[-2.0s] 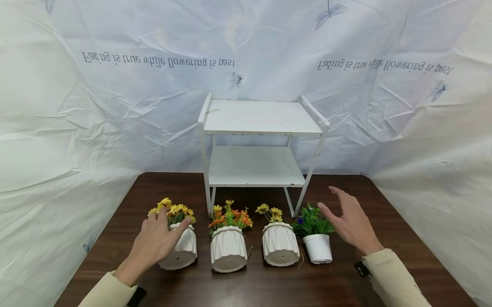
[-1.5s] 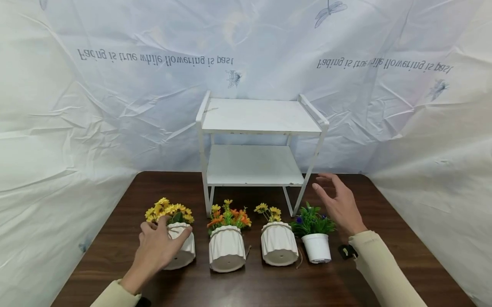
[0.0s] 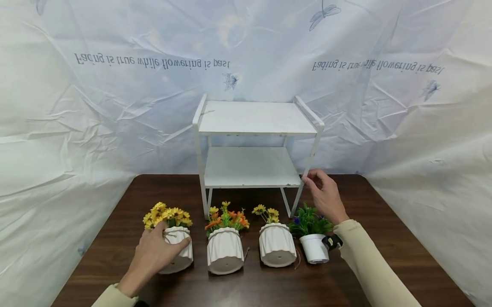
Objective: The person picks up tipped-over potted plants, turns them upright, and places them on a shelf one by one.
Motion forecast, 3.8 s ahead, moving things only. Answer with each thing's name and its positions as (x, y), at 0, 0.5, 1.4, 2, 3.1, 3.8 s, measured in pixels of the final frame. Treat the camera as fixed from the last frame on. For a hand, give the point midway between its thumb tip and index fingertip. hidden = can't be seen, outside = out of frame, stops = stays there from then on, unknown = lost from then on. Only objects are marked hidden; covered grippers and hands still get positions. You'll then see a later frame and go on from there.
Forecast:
white ribbed pot with many yellow daisies: (175, 235) (176, 235) (176, 230) (173, 218) (175, 191) (177, 176)
left hand: (176, 232) (179, 236) (178, 233) (177, 224) (181, 199) (183, 184)

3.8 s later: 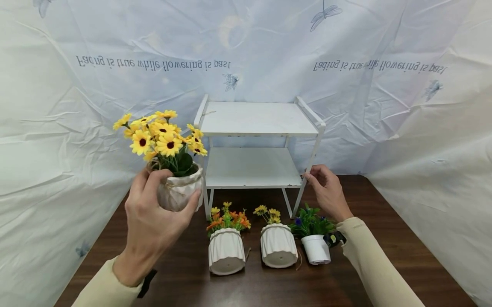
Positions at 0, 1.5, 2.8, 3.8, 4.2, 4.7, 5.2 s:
white ribbed pot with many yellow daisies: (178, 179) (200, 126) (226, 84) (227, 93) (228, 94) (226, 93) (223, 94)
left hand: (185, 186) (208, 131) (233, 85) (234, 93) (232, 90) (234, 97) (228, 118)

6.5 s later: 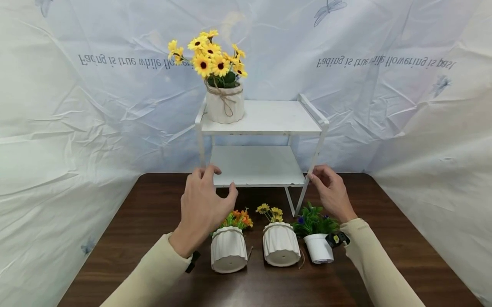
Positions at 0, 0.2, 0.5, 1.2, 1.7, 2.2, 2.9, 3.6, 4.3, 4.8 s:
white ribbed pot with orange and yellow flowers: (228, 238) (228, 238) (228, 238) (228, 238) (228, 238) (232, 237) (231, 239) (233, 238) (239, 229) (247, 215)
left hand: (228, 180) (227, 186) (230, 197) (236, 226) (236, 233) (234, 234) (234, 243) (237, 246) (243, 237) (251, 224)

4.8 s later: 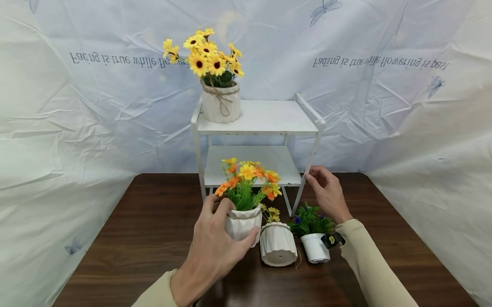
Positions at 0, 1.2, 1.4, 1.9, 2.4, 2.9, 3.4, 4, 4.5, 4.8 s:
white ribbed pot with orange and yellow flowers: (244, 215) (269, 145) (271, 133) (287, 96) (286, 75) (285, 80) (281, 85) (281, 89) (273, 89) (273, 89)
left hand: (247, 224) (272, 154) (274, 141) (290, 104) (287, 80) (289, 78) (283, 78) (284, 82) (279, 88) (283, 104)

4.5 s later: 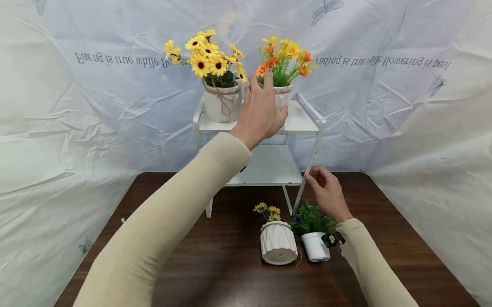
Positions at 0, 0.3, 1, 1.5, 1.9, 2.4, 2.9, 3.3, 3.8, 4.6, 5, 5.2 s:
left hand: (280, 88) (284, 104) (272, 143) (230, 151) (195, 154) (198, 164) (203, 169) stops
right hand: (308, 176) (308, 176) (309, 176) (310, 176) (309, 176) (309, 177) (308, 184) (295, 202) (277, 227) (275, 233) stops

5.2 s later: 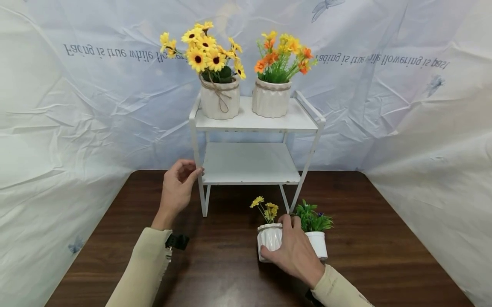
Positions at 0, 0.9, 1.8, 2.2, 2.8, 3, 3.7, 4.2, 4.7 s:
white ribbed pot with a few yellow daisies: (271, 235) (268, 225) (256, 194) (248, 183) (236, 173) (233, 171) (228, 164) (226, 161) (225, 158)
right hand: (273, 237) (270, 228) (258, 200) (250, 189) (238, 177) (236, 175) (229, 166) (227, 160) (227, 157)

